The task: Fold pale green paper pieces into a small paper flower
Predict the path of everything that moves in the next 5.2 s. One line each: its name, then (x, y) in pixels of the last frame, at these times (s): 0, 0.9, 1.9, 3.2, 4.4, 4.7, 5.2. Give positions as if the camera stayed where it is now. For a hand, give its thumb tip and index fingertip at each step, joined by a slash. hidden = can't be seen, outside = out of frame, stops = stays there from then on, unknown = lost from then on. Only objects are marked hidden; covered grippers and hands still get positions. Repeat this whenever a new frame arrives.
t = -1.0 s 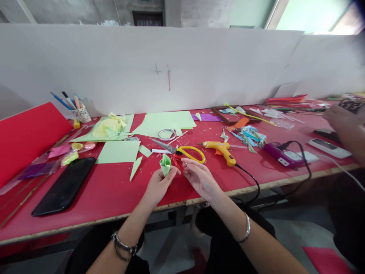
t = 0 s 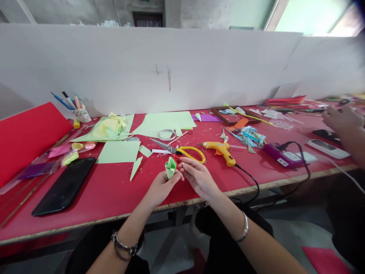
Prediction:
left hand: (181, 172)/(181, 181) (182, 174)/(181, 183) (175, 176)/(180, 175) (176, 167)/(172, 179) (178, 167)/(177, 178) (177, 168)/(177, 176) (179, 169)/(179, 174)
right hand: (184, 165)/(182, 159) (185, 168)/(182, 167) (185, 165)/(182, 164) (175, 179)/(172, 170) (181, 168)/(177, 168) (181, 169)/(175, 168) (178, 172)/(175, 170)

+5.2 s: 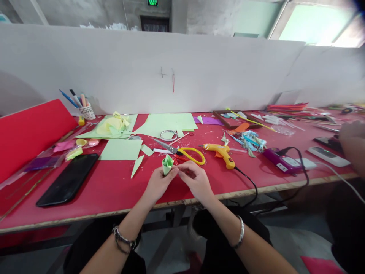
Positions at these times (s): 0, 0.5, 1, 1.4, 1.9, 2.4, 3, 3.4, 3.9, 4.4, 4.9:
pale green paper flower cone: (167, 164) (169, 165) (167, 166) (169, 166) (169, 165) (171, 166) (170, 165) (170, 165) (173, 164) (172, 163) (174, 161)
right hand: (178, 171)/(175, 169) (180, 170)/(178, 169) (178, 171)/(177, 171) (181, 169)/(181, 170) (182, 168)/(179, 168) (182, 168)/(177, 167) (185, 165)/(181, 168) (182, 168)/(179, 167) (184, 166)/(180, 165) (184, 167)/(182, 165) (182, 169)/(180, 168)

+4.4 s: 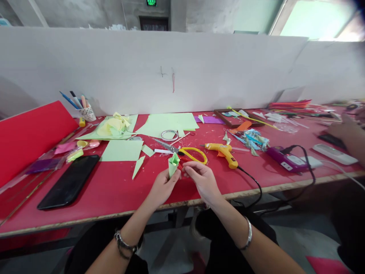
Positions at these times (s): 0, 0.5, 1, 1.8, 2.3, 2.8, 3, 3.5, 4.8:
pale green paper flower cone: (173, 164) (176, 161) (173, 161) (174, 160) (183, 171) (184, 169) (183, 167) (181, 172) (177, 167)
left hand: (181, 171)/(178, 180) (180, 169)/(183, 175) (179, 173)/(180, 178) (180, 179)/(172, 184) (185, 181)/(176, 191) (187, 175)/(179, 186) (185, 173)/(179, 185) (184, 173)/(180, 189) (176, 169)/(172, 185)
right hand: (186, 167)/(183, 165) (184, 169)/(182, 168) (185, 169)/(182, 166) (191, 161)/(189, 157) (197, 159)/(195, 156) (192, 160)/(191, 158) (191, 160)/(189, 157) (188, 160)/(185, 158) (187, 164)/(182, 163)

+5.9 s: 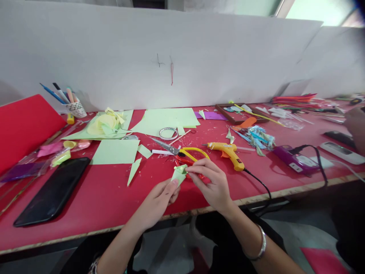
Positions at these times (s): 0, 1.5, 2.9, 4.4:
pale green paper flower cone: (179, 176) hidden (164, 162) (174, 172)
right hand: (191, 173)/(185, 171) (189, 179)/(186, 177) (192, 187)/(185, 191) (187, 178)/(181, 177)

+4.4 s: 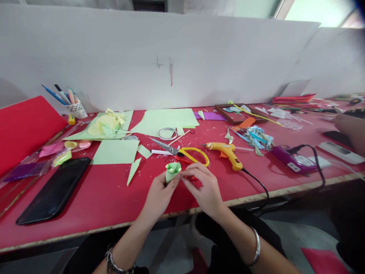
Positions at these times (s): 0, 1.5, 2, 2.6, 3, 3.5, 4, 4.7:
pale green paper flower cone: (172, 171) (171, 171) (169, 173) (167, 176) (171, 174) (165, 173) (168, 183) (166, 183)
left hand: (182, 174)/(181, 181) (183, 175)/(182, 184) (181, 176)/(181, 181) (179, 177)/(173, 187) (177, 176)/(171, 186) (161, 171)/(162, 171) (162, 172)/(159, 172) (160, 173)/(158, 174)
right hand: (185, 177)/(179, 177) (185, 176)/(182, 175) (185, 176)/(184, 175) (192, 169)/(190, 167) (191, 172)/(188, 172) (191, 167)/(190, 165) (180, 178)/(178, 177) (177, 179)/(170, 179)

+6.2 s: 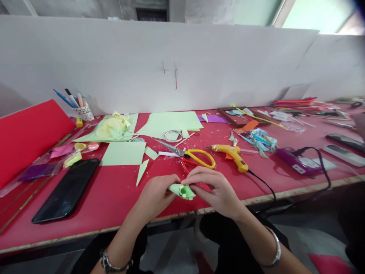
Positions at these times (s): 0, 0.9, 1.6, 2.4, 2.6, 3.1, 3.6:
right hand: (192, 186)/(180, 184) (194, 183)/(184, 182) (192, 185)/(184, 178) (194, 184)/(187, 187) (194, 185)/(187, 186) (194, 185)/(185, 185) (197, 182)/(184, 179)

